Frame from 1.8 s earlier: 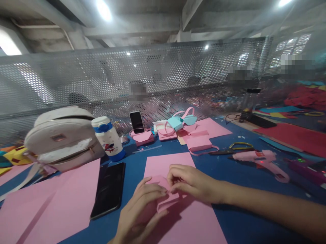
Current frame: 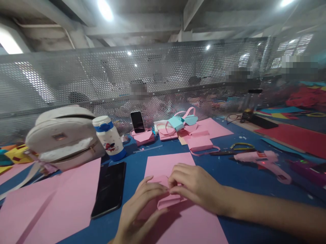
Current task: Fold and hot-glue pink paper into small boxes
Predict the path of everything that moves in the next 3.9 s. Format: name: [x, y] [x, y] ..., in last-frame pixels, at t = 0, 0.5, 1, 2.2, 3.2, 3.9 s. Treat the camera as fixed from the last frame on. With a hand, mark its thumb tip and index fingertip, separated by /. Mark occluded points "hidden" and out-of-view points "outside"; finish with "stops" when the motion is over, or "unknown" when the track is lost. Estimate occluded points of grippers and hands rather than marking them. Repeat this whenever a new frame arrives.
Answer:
small folded pink paper box: [169, 194] [170, 196] [170, 194] [166, 176] stops
left hand: [166, 208]/[168, 196] [167, 212]/[167, 198] [164, 211]/[165, 198] outside [211, 223]/[219, 230] [182, 191]/[172, 195]
right hand: [167, 190]/[171, 191] [168, 190]/[173, 192] [175, 183]/[177, 188] [175, 168]/[174, 170] [176, 170]/[185, 164] [172, 186]/[175, 178]

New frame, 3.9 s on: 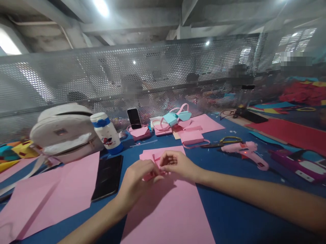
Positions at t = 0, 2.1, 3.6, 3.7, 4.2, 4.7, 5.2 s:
small folded pink paper box: [157, 165] [155, 167] [166, 168] [166, 169] [171, 177] stops
left hand: [166, 175]/[158, 179] [138, 185]/[133, 154] [150, 171]/[155, 156] [153, 176]/[159, 164] [163, 191]/[170, 181] [168, 195]/[170, 186] [168, 194]/[170, 185]
right hand: [158, 171]/[162, 165] outside [180, 167]/[172, 172] [178, 170]/[171, 173] [178, 175]/[175, 170] [180, 174]/[179, 170] [180, 177]/[173, 171]

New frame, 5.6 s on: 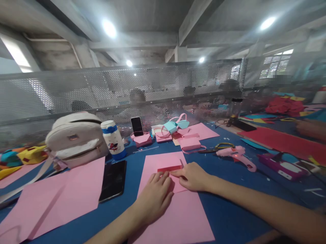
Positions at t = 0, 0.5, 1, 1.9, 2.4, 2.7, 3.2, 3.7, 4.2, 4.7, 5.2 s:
left hand: [171, 192]/[171, 183] [171, 193]/[172, 183] [172, 193]/[172, 186] [170, 192]/[172, 185] [171, 192]/[173, 184] [171, 192]/[173, 182] [167, 187]/[173, 182] [173, 198]/[173, 179] [176, 201]/[174, 177] [179, 198]/[174, 178] [179, 198]/[174, 177]
right hand: [181, 177]/[170, 174] [181, 174]/[182, 174] [183, 174]/[181, 174] [182, 175]/[172, 173] [182, 174]/[176, 173] [180, 178]/[170, 176] [181, 168]/[174, 169] [178, 163]/[172, 160] [177, 173]/[170, 158] stops

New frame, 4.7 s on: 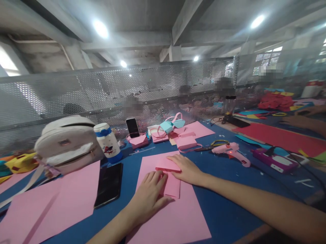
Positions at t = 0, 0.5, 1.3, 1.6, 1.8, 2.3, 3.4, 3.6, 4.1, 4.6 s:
small folded pink paper box: [169, 178] [170, 178] [169, 178] [169, 178] [169, 178] [170, 178] [171, 178] [171, 178] [171, 178] [168, 171]
left hand: [175, 199]/[171, 179] [176, 199]/[170, 178] [176, 198]/[171, 178] [177, 200]/[171, 180] [176, 198]/[170, 181] [183, 201]/[172, 181] [178, 199]/[176, 177] [178, 198]/[175, 177] [174, 198]/[177, 177] [164, 185]/[169, 170]
right hand: [172, 172]/[166, 158] [172, 172]/[166, 158] [173, 172]/[165, 158] [172, 173]/[165, 159] [173, 173]/[165, 159] [172, 172]/[166, 159] [181, 172]/[168, 158] [182, 173]/[167, 159] [181, 173]/[167, 158] [174, 164]/[169, 156]

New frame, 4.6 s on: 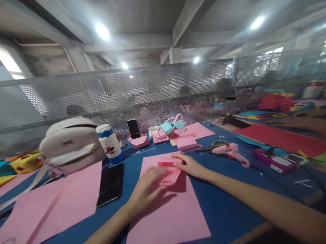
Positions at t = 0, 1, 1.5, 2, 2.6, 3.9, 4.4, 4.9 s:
small folded pink paper box: [169, 171] [173, 151] [155, 162] [161, 168] [172, 192] [168, 177] [170, 180] [173, 184]
left hand: [165, 184]/[169, 169] [160, 173]/[152, 155] [162, 175]/[161, 160] [157, 170]/[161, 170] [165, 185]/[154, 159] unknown
right hand: [174, 164]/[170, 156] [177, 151]/[171, 159] [168, 182]/[160, 171] [173, 161]/[172, 152] [175, 186]/[173, 175] [171, 168]/[168, 173] [170, 172]/[166, 175] [173, 176]/[168, 175]

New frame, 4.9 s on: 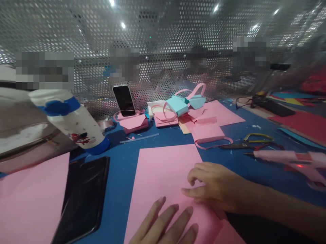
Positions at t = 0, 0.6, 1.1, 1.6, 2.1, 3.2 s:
small folded pink paper box: [195, 218] [202, 240] outside [187, 222] [177, 211] [177, 212]
left hand: [182, 241]/[194, 224] outside/[198, 235] [177, 233]/[164, 234] [162, 201]/[161, 199] [164, 203]/[169, 198] [159, 213]/[169, 199]
right hand: [194, 199]/[183, 195] [212, 214]/[216, 215] [205, 219]/[205, 226] [207, 213]/[193, 211] [194, 217]/[176, 202] [202, 215]/[183, 208]

